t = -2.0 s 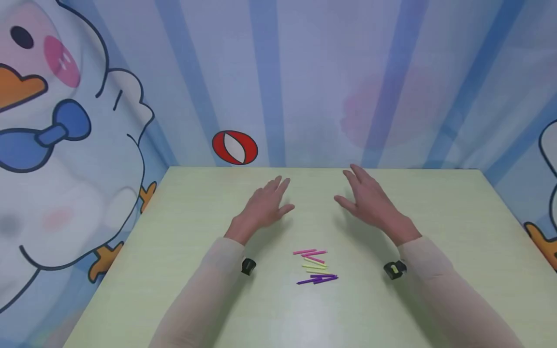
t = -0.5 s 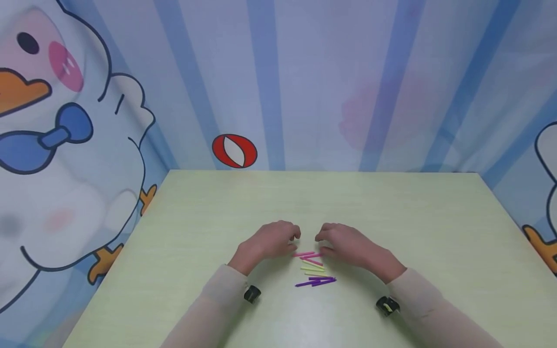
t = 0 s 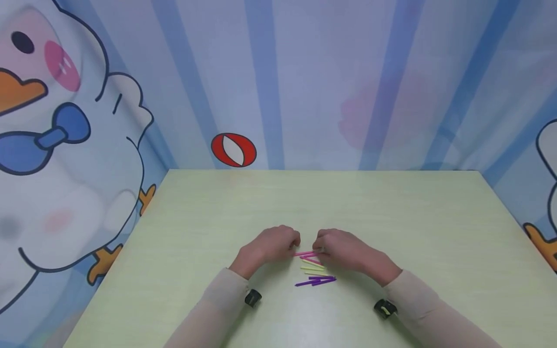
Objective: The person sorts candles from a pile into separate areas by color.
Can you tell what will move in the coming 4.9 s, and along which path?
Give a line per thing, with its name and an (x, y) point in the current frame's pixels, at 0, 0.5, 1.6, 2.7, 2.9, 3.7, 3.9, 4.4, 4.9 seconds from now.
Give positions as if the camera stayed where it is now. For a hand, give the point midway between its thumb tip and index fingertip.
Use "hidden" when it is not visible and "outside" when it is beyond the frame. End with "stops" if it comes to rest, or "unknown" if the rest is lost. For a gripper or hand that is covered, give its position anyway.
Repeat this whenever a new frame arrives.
pink candle: (310, 256) (310, 256) (312, 255) (310, 252) (310, 245) (316, 216) stops
left hand: (294, 243) (295, 246) (303, 252) (299, 254) stops
right hand: (313, 249) (314, 252) (313, 252) (314, 249) (315, 241) (318, 215) stops

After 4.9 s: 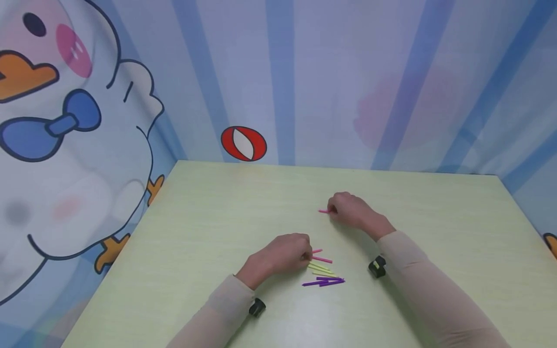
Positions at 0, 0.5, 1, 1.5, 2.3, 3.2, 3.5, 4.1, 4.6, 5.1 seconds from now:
right hand: (327, 211) (326, 211) (325, 211) (326, 224) (326, 248) (329, 265) (327, 263) (327, 255) stops

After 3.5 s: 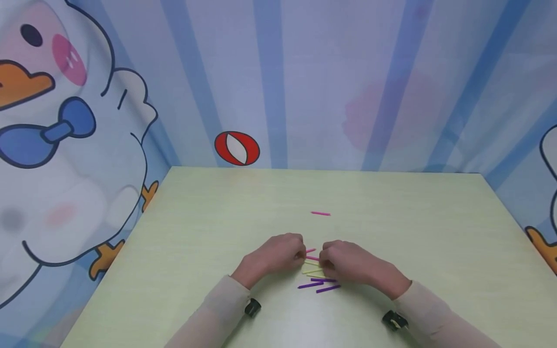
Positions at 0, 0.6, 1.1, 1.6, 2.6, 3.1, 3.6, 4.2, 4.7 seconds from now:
pink candle: (309, 250) (310, 250) (309, 251) (309, 252) (315, 226) (318, 220) stops
left hand: (300, 253) (300, 253) (300, 248) (298, 246) (305, 223) (309, 216) (308, 214) (307, 213) (306, 222)

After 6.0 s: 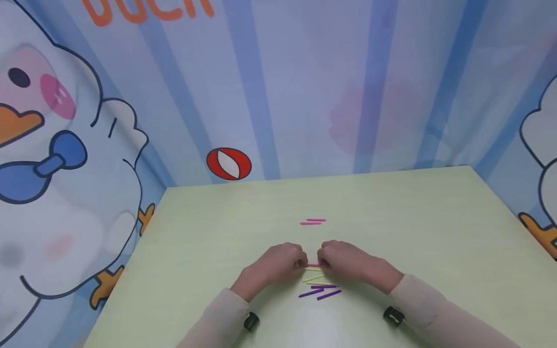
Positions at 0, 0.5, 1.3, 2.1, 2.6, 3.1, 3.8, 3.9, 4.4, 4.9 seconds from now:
yellow candle: (313, 269) (313, 269) (300, 264) (269, 252) (262, 249) (259, 249) stops
left hand: (302, 261) (300, 262) (288, 256) (262, 247) (257, 245) (254, 245) (252, 244) (253, 243) (273, 243) (293, 253)

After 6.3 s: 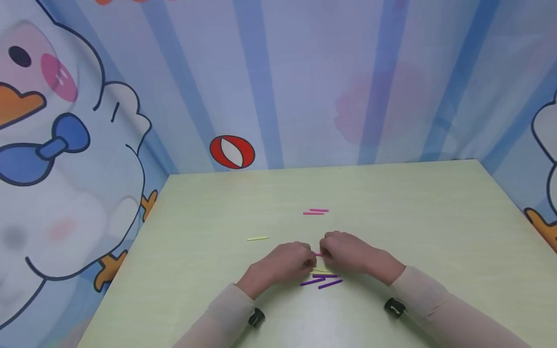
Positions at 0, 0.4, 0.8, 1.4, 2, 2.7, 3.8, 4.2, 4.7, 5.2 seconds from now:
pink candle: (318, 255) (317, 253) (320, 230) (324, 208) stops
right hand: (322, 250) (322, 247) (327, 228) (330, 210) (329, 205) (326, 206) (327, 233) (326, 247) (325, 263) (324, 264)

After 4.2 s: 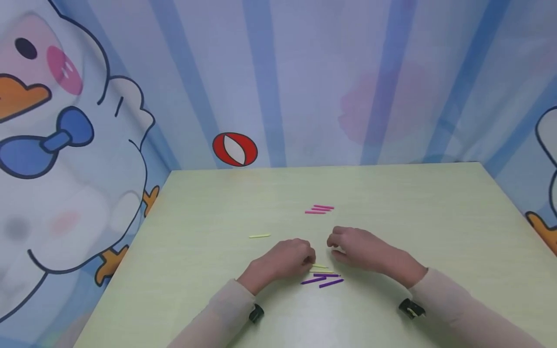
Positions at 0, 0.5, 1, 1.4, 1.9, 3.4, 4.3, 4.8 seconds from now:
yellow candle: (319, 266) (319, 267) (319, 267) (318, 267) (318, 267) (264, 238) stops
left hand: (308, 258) (307, 258) (307, 258) (307, 258) (305, 258) (259, 236) (256, 235) (263, 236)
right hand: (328, 246) (326, 262) stops

